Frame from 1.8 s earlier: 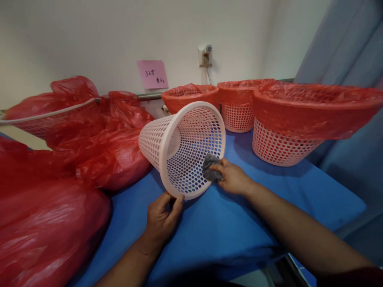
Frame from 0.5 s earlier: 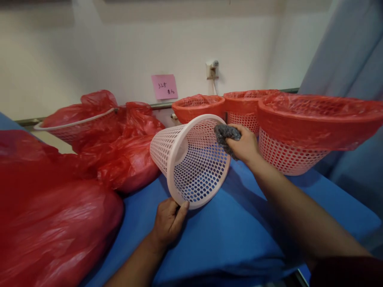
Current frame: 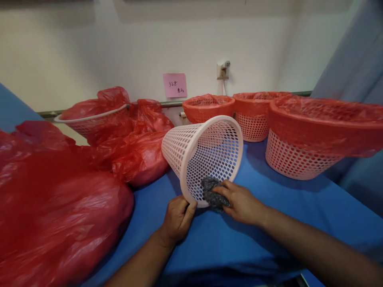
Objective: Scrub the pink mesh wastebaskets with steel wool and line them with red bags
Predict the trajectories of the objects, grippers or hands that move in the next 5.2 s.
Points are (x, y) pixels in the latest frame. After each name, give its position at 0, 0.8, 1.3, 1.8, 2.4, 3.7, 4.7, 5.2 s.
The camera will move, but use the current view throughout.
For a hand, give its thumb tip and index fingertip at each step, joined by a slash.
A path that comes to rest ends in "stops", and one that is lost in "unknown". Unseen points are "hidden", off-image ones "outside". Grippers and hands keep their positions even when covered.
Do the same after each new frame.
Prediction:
pink mesh wastebasket: (202, 159) (199, 161) (196, 155) (196, 157) (196, 160) (205, 147) (191, 159) (196, 158)
gray steel wool scrubber: (214, 193) (245, 152) (214, 203) (186, 210) (238, 153) (169, 193) (221, 161) (222, 193)
left hand: (195, 202)/(196, 210) (195, 203)/(198, 210) (196, 200)/(200, 203) unknown
right hand: (223, 205)/(210, 190) (244, 150)/(242, 144) (220, 201)/(214, 183) (211, 219)/(188, 217) (246, 162)/(235, 155) (202, 199)/(182, 186) (222, 180)/(217, 156) (237, 203)/(222, 197)

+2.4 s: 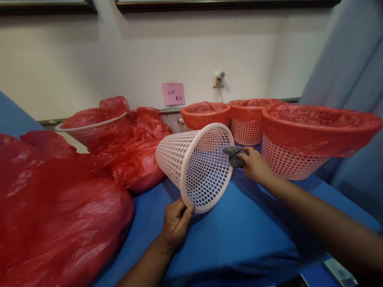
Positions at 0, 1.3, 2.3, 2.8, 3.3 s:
pink mesh wastebasket: (196, 164) (204, 152) (191, 163) (196, 162) (201, 147)
gray steel wool scrubber: (235, 156) (176, 190) (219, 163) (221, 195) (252, 176)
left hand: (193, 205)/(196, 211) (192, 211)/(196, 210) (192, 207)/(197, 215) (195, 203)/(194, 208) (163, 163)/(155, 182)
right hand: (243, 165)/(233, 158) (203, 199)/(185, 187) (221, 181)/(215, 159) (237, 204)/(221, 199) (250, 179)/(248, 167)

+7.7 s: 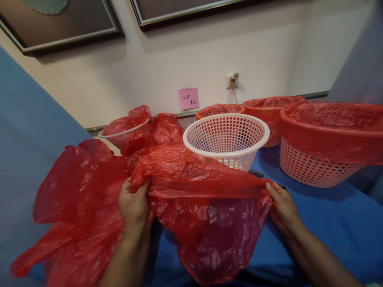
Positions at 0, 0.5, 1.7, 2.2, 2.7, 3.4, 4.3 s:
pink mesh wastebasket: (227, 142) (227, 142) hidden (233, 157) stops
red plastic bag: (206, 211) (222, 205) (237, 163) (226, 128) (216, 127) (221, 126) (214, 123)
left hand: (150, 175)/(140, 175) (173, 187)/(159, 169) (147, 154)/(152, 143) (177, 128)/(175, 123) (170, 135)/(165, 136) (178, 143)/(164, 128) (205, 140)/(212, 138)
right hand: (264, 184)/(260, 183) (271, 195)/(293, 180) unknown

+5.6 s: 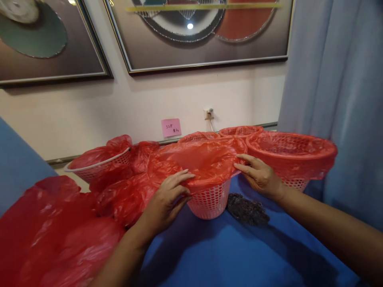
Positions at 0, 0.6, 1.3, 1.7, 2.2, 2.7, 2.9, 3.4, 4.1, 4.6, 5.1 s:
pink mesh wastebasket: (206, 182) (206, 182) (205, 182) (205, 182) (204, 182) (204, 183) (205, 183) (200, 185) (203, 184) (203, 187) (199, 189)
red plastic bag: (197, 162) (198, 164) (197, 163) (199, 160) (201, 159) (200, 161) (203, 161) (198, 164) (202, 164) (202, 168) (198, 170)
left hand: (188, 194)/(190, 197) (189, 203)/(186, 209) (187, 187)/(182, 196) (193, 187)/(190, 180) (194, 190)/(192, 170) (189, 188)/(181, 169) (190, 186)/(184, 170) (174, 182)/(168, 168) (169, 173)/(166, 171) (171, 185)/(170, 186) (168, 195)/(165, 192)
right hand: (242, 171)/(233, 167) (246, 173)/(245, 177) (238, 159)/(241, 165) (222, 180)/(218, 175) (209, 191)/(202, 177) (226, 182)/(235, 161) (220, 193)/(220, 172) (221, 181)/(218, 178) (213, 199)/(205, 181) (239, 172)/(235, 160) (214, 195)/(208, 184)

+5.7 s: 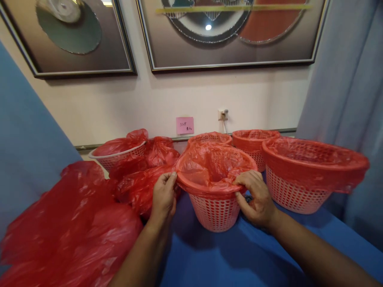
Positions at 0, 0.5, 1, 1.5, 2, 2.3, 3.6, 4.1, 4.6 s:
pink mesh wastebasket: (216, 187) (214, 190) (217, 190) (217, 190) (216, 190) (216, 191) (224, 187) stops
left hand: (180, 172)/(177, 178) (175, 176)/(174, 179) (189, 197)/(186, 197) (179, 171)/(177, 175) (175, 187)/(170, 184) (187, 200)/(182, 190) (199, 153)/(199, 152) (212, 154)/(209, 148) (245, 146)/(242, 151)
right hand: (239, 191)/(235, 188) (251, 181)/(248, 183) (226, 206)/(218, 192) (228, 200)/(224, 192) (231, 199)/(228, 191) (241, 200)/(251, 183) (231, 192)/(239, 191) stops

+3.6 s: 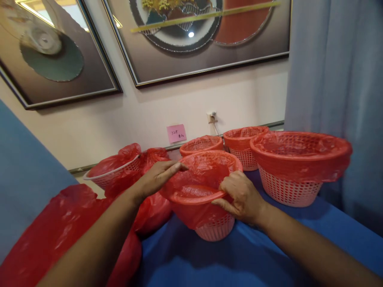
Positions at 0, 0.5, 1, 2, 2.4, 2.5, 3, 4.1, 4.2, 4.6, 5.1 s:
pink mesh wastebasket: (208, 195) (208, 194) (207, 195) (203, 196) (202, 191) (202, 191) (202, 191) (211, 184) (210, 184) (205, 181) (229, 170)
gray steel wool scrubber: (241, 214) (241, 214) (241, 214) (241, 214) (241, 214) (241, 214) (254, 207) (263, 207) (263, 207) (253, 207) (243, 234)
red plastic bag: (203, 180) (204, 181) (204, 184) (201, 178) (199, 178) (199, 178) (199, 178) (207, 169) (206, 170) (201, 166) (223, 155)
pink wastebasket with red liner: (296, 167) (296, 167) (296, 167) (296, 167) (296, 167) (296, 167) (296, 167) (308, 166) (309, 166) (314, 170) (314, 170)
left hand: (182, 165)/(181, 164) (198, 162)/(194, 156) (230, 149)/(228, 154) (191, 201)/(187, 193) (176, 200)/(161, 182) (187, 204)/(164, 186) (183, 215)/(158, 201) (194, 192)/(192, 194) (194, 193)/(192, 195) (188, 188)/(185, 189) (217, 173)/(214, 175)
right hand: (213, 201)/(224, 198) (213, 200)/(223, 197) (213, 199)/(223, 199) (218, 194)/(219, 195) (243, 180)/(245, 162) (239, 184)/(243, 166) (243, 208)/(239, 191) (341, 161)/(339, 160) (347, 165)/(342, 158) (262, 217)/(256, 196) (289, 217)/(280, 202)

